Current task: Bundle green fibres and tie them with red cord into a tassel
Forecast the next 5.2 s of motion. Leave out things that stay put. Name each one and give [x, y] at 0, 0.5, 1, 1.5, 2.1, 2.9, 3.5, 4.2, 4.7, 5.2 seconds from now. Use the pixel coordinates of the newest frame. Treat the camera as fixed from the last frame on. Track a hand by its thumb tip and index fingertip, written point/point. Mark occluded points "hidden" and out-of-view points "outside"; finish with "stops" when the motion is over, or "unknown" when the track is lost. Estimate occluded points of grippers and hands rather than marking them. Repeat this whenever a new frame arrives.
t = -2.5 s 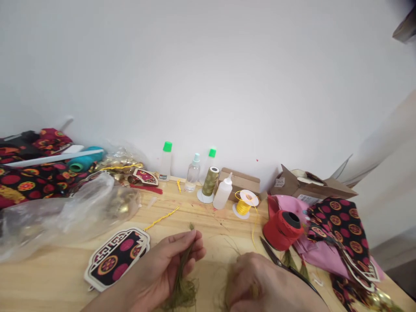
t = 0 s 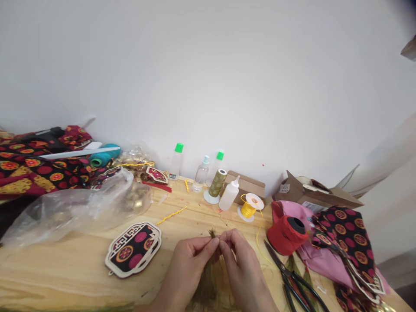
green fibre bundle: [209, 273] [206, 273] [210, 276] [213, 284] [162, 228] [193, 262] [205, 273] [209, 274] [208, 273] [209, 279]
left hand: [221, 239]/[229, 256] [218, 236]/[228, 242] [222, 241]/[224, 266] [228, 250]/[229, 278] [159, 192]/[161, 182] [207, 230]/[208, 228] [216, 240]/[219, 244] [217, 240]/[225, 248] [218, 239]/[226, 247] [226, 247]/[231, 259]
right hand: [222, 241]/[219, 252] [220, 243]/[213, 247] [226, 237]/[222, 237] [224, 240]/[221, 252] [212, 283]/[201, 291] [244, 240]/[237, 245] [232, 238]/[230, 243] [220, 255]/[222, 259] [219, 270]/[215, 270] [229, 243]/[226, 245]

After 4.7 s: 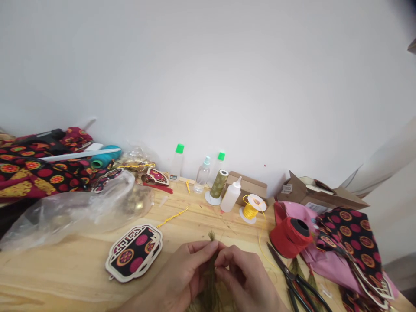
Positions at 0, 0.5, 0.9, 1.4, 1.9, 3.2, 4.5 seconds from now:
green fibre bundle: [211, 277] [212, 285] [214, 286] [217, 283] [216, 282] [217, 294] [167, 241]
left hand: [220, 242]/[229, 250] [228, 251]/[234, 263] [230, 252]/[232, 275] [231, 253]/[234, 275] [230, 252]/[234, 265] [237, 268]/[234, 289] [169, 199]/[168, 191]
right hand: [221, 274]/[217, 274] [232, 246]/[228, 248] [229, 248]/[229, 260] [238, 238]/[229, 243] [234, 245]/[230, 246] [235, 257]/[235, 266] [247, 302]/[243, 291]

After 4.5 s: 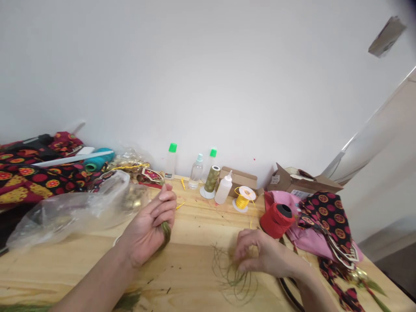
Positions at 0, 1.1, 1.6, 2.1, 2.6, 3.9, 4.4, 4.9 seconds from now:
green fibre bundle: [166, 230] [180, 251] [180, 251] [180, 251] [182, 252] [206, 253] [211, 256] [211, 261]
loose green fibres: [234, 274] [225, 265] [228, 280] [208, 292] [229, 272] hidden [231, 273] [231, 273]
left hand: [165, 194]/[164, 187] [188, 206]/[191, 206] [190, 207]/[192, 207] [191, 207]/[193, 208] [193, 209]/[196, 210] [212, 227]/[217, 227] [221, 233]/[230, 239] [222, 236]/[225, 257]
right hand: [238, 273]/[235, 266] [225, 284]/[224, 276] [232, 256]/[226, 259] [213, 290]/[215, 294] [231, 254]/[228, 259] [220, 238]/[218, 243] [222, 227]/[218, 243] [221, 232]/[217, 242]

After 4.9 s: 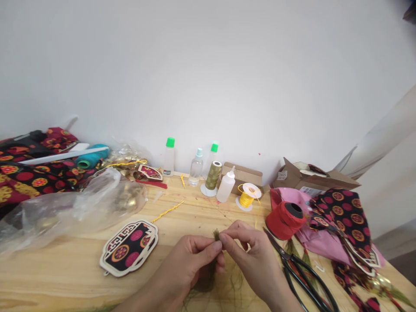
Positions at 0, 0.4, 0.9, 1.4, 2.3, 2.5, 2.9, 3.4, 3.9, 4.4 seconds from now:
green fibre bundle: [210, 270] [209, 274] [209, 273] [208, 275] [209, 276] [209, 276] [205, 262] [200, 268] [183, 228] [182, 241]
left hand: [224, 241]/[226, 267] [225, 243]/[225, 269] [227, 244]/[227, 265] [227, 245]/[224, 272] [225, 249]/[225, 274] [227, 248]/[225, 273] [215, 234]/[222, 240] [214, 231]/[223, 235] [169, 197]/[165, 196] [183, 208]/[182, 204]
right hand: [223, 236]/[218, 247] [224, 231]/[218, 243] [225, 232]/[222, 237] [227, 237]/[223, 241] [227, 239]/[226, 246] [227, 237]/[225, 244] [226, 230]/[216, 226] [207, 240]/[210, 271] [208, 265]/[200, 273] [242, 254]/[239, 257]

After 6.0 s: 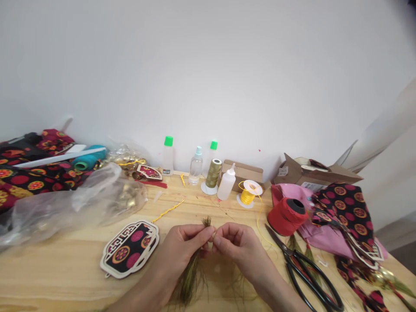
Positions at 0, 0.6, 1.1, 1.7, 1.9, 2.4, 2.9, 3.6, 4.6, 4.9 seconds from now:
green fibre bundle: [192, 264] [191, 265] [192, 265] [192, 266] [194, 270] [197, 275] [201, 269] [176, 255] [181, 260] [180, 259]
loose green fibres: [238, 284] [238, 284] [238, 284] [238, 284] [238, 284] [238, 284] [238, 284] [238, 284] [235, 282] [237, 264]
left hand: [216, 228]/[218, 245] [212, 227]/[217, 242] [213, 226]/[215, 245] [216, 228]/[219, 243] [222, 234]/[227, 245] [221, 239]/[221, 265] [216, 229]/[221, 237] [186, 206]/[187, 205] [197, 214]/[198, 221] [197, 213]/[200, 218]
right hand: [212, 236]/[214, 246] [213, 237]/[210, 243] [214, 234]/[214, 243] [215, 230]/[216, 237] [219, 229]/[217, 231] [219, 231]/[219, 244] [222, 229]/[212, 211] [243, 259]/[237, 252] [237, 279]/[241, 273] [237, 223]/[236, 222]

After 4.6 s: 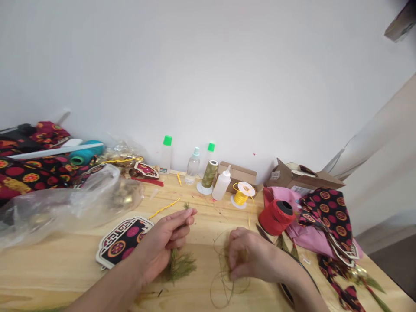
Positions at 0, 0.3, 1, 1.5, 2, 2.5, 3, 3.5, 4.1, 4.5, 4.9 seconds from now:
green fibre bundle: [176, 254] [175, 253] [174, 254] [174, 255] [176, 256] [181, 255] [190, 259] [190, 258] [176, 240] [180, 245] [180, 248]
loose green fibres: [226, 273] [229, 259] [228, 247] [218, 247] hidden hidden hidden hidden [233, 246] [231, 245] [234, 248]
left hand: [192, 211]/[194, 218] [193, 210]/[195, 215] [192, 210]/[194, 217] [193, 211]/[196, 216] [194, 213]/[196, 218] [202, 218]/[206, 224] [210, 223]/[218, 224] [206, 223]/[214, 222] [179, 204]/[183, 201] [189, 211]/[193, 210] [191, 213]/[195, 212]
right hand: [227, 273]/[231, 267] [230, 221]/[229, 221] [229, 256]/[227, 235] [217, 257]/[213, 252] [214, 243]/[214, 248] [219, 222]/[221, 233] [213, 226]/[211, 233] [207, 234]/[207, 237] [231, 230]/[231, 234] [225, 223]/[219, 222] [232, 221]/[231, 229]

